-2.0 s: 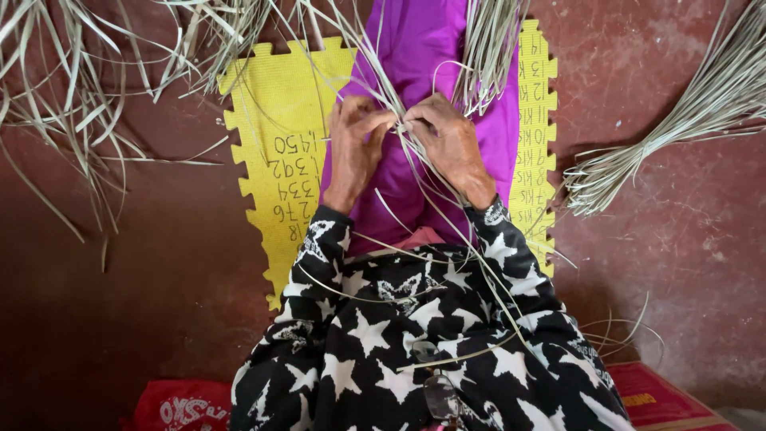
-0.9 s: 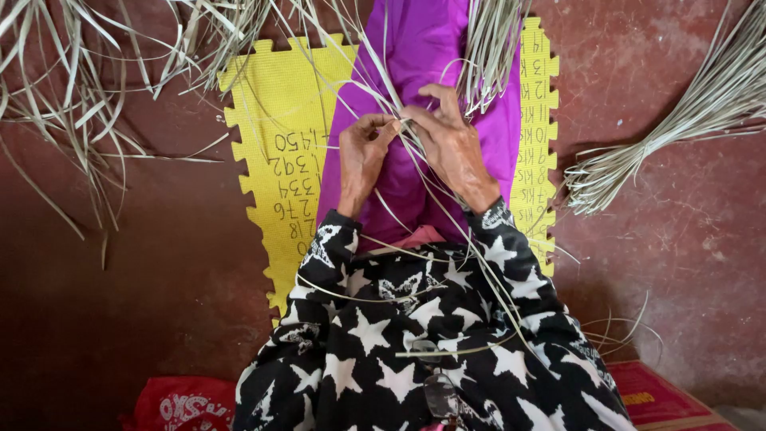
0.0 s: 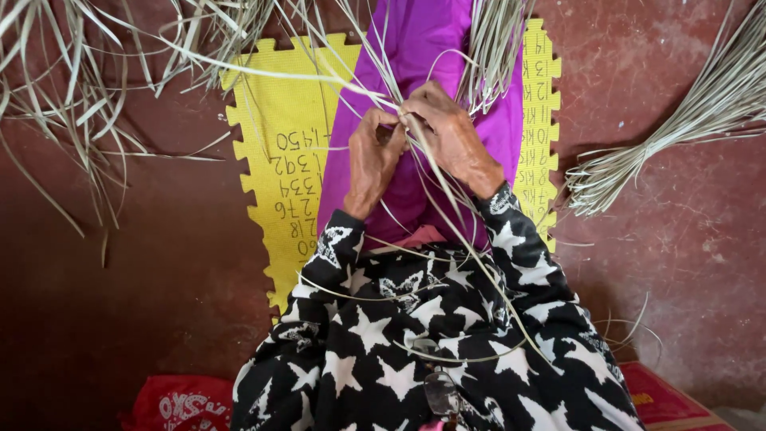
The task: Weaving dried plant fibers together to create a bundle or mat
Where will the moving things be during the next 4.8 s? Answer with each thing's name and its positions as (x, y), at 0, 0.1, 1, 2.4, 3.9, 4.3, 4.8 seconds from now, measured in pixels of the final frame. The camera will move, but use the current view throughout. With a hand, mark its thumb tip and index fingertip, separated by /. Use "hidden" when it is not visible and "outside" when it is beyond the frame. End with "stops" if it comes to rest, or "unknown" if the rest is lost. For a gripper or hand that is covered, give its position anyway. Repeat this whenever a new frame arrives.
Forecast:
partly woven bunch of dried fiber strips: (403, 117) (403, 118) (406, 128) (410, 127) (414, 136) (415, 135) (425, 124)
left hand: (404, 128)/(398, 123) (405, 130)/(399, 124) (402, 135)/(403, 128) (408, 132)/(404, 132) (413, 131)/(408, 135) (420, 128)/(410, 130) (430, 126)/(423, 128)
right hand: (408, 121)/(399, 117) (409, 123)/(400, 118) (415, 127)/(404, 126) (420, 80)/(410, 75) (408, 170)/(405, 156) (407, 187)/(413, 188) (434, 131)/(444, 103)

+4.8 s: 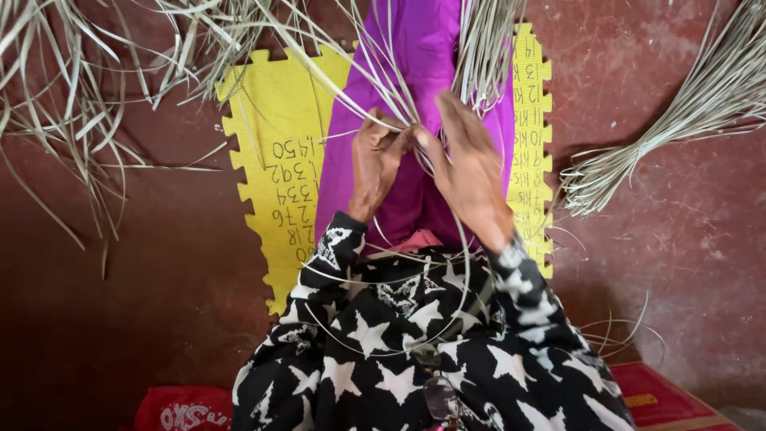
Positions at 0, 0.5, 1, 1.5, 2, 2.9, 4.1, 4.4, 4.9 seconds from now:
partly woven bunch of dried fiber strips: (415, 128) (412, 126) (397, 137) (392, 124) (365, 123) (416, 126) (406, 127) stops
left hand: (420, 130)/(414, 132) (403, 118)/(394, 116) (371, 98)/(397, 101) (339, 42)/(373, 52) (314, 62)/(341, 65) outside (395, 112)/(388, 110) (395, 136)/(397, 135) (403, 126)/(403, 126)
right hand: (424, 135)/(433, 107) (406, 140)/(400, 153) (397, 140)/(390, 161) (422, 166)/(432, 152) (477, 179)/(499, 154) (422, 150)/(423, 142) (411, 140)/(419, 149) stops

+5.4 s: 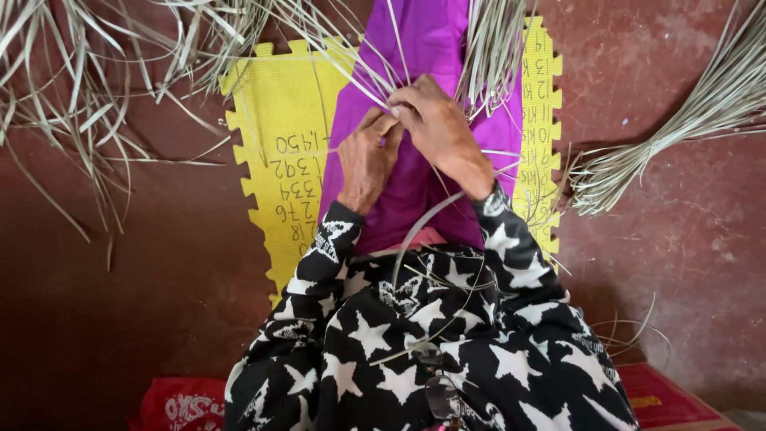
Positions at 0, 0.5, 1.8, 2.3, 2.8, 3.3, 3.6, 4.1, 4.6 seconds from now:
left hand: (401, 122)/(398, 118) (401, 130)/(402, 125) stops
right hand: (394, 111)/(393, 109) (410, 138)/(410, 132) (460, 130)/(453, 128) (422, 141)/(418, 132) (418, 134)/(419, 132) (418, 135)/(417, 132) (423, 140)/(422, 136) (413, 139)/(423, 137) (425, 137)/(427, 123)

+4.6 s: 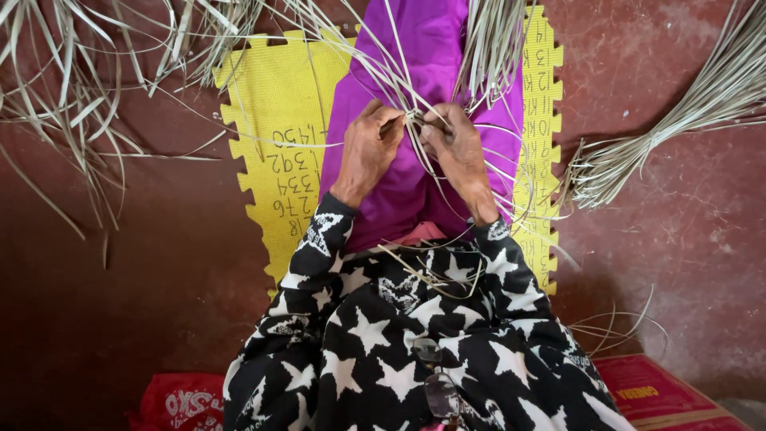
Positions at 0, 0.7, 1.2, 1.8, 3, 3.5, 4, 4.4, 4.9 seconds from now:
right hand: (425, 130)/(426, 115) (427, 137)/(427, 116) (421, 127)/(421, 120) (417, 137)/(412, 128) (410, 111)/(411, 112) (412, 129)/(416, 140) (411, 110)/(408, 110) (408, 96)/(404, 99) (431, 131)/(423, 132)

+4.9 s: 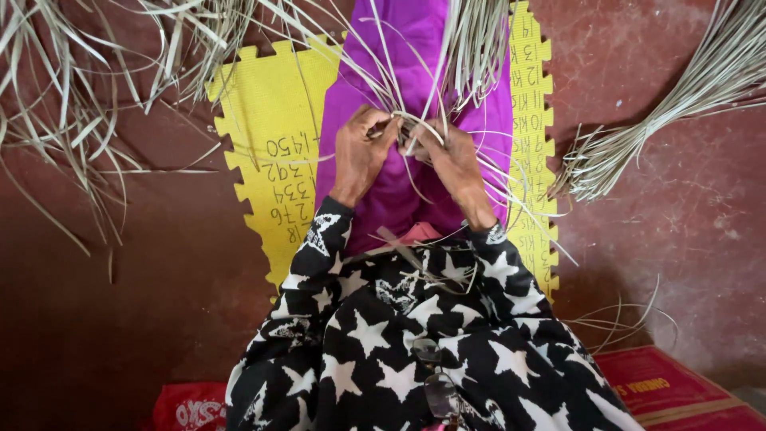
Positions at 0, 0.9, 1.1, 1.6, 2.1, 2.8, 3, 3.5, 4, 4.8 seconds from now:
partly woven bunch of dried fiber strips: (401, 117) (396, 118) (395, 117) (392, 118) (396, 113) (396, 120) (398, 121) (403, 115) (395, 120) (397, 137)
left hand: (400, 123)/(393, 127) (393, 127)/(392, 127) (397, 129)/(391, 129) (395, 129)/(394, 129) (394, 125)/(392, 128) (395, 122)/(393, 122) (393, 124)/(391, 122) (402, 124)/(394, 121) (390, 119)/(382, 124) (373, 31)/(355, 4)
right hand: (414, 131)/(406, 133) (405, 130)/(409, 129) (407, 130)/(411, 127) (392, 113)/(387, 118) (405, 133)/(418, 119) (412, 138)/(416, 139) (404, 139)/(411, 140) (423, 142)/(419, 125) (387, 155)/(402, 155) (411, 159)/(417, 145)

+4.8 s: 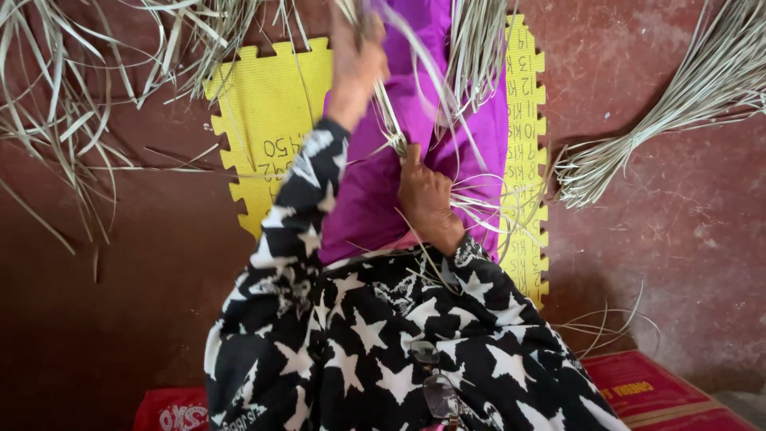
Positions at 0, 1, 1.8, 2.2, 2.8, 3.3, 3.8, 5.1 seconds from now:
partly woven bunch of dried fiber strips: (397, 142) (403, 129) (402, 129) (404, 129) (401, 128) stops
single dried fiber strip: hidden hidden hidden hidden hidden (438, 96) (393, 119) (394, 118)
left hand: (379, 38)/(362, 11) (407, 130)/(391, 127) (404, 131)/(389, 129) (404, 132)/(389, 130) (404, 135)/(388, 129) (378, 118)/(379, 102) (357, 123)/(358, 125) (394, 128)/(390, 125)
right hand: (410, 165)/(417, 151) (406, 168)/(414, 149) (443, 191)/(457, 217) (448, 133)/(450, 121) (456, 97)/(457, 98) (437, 127)/(428, 123) (449, 121)/(443, 118) (404, 118)/(400, 116)

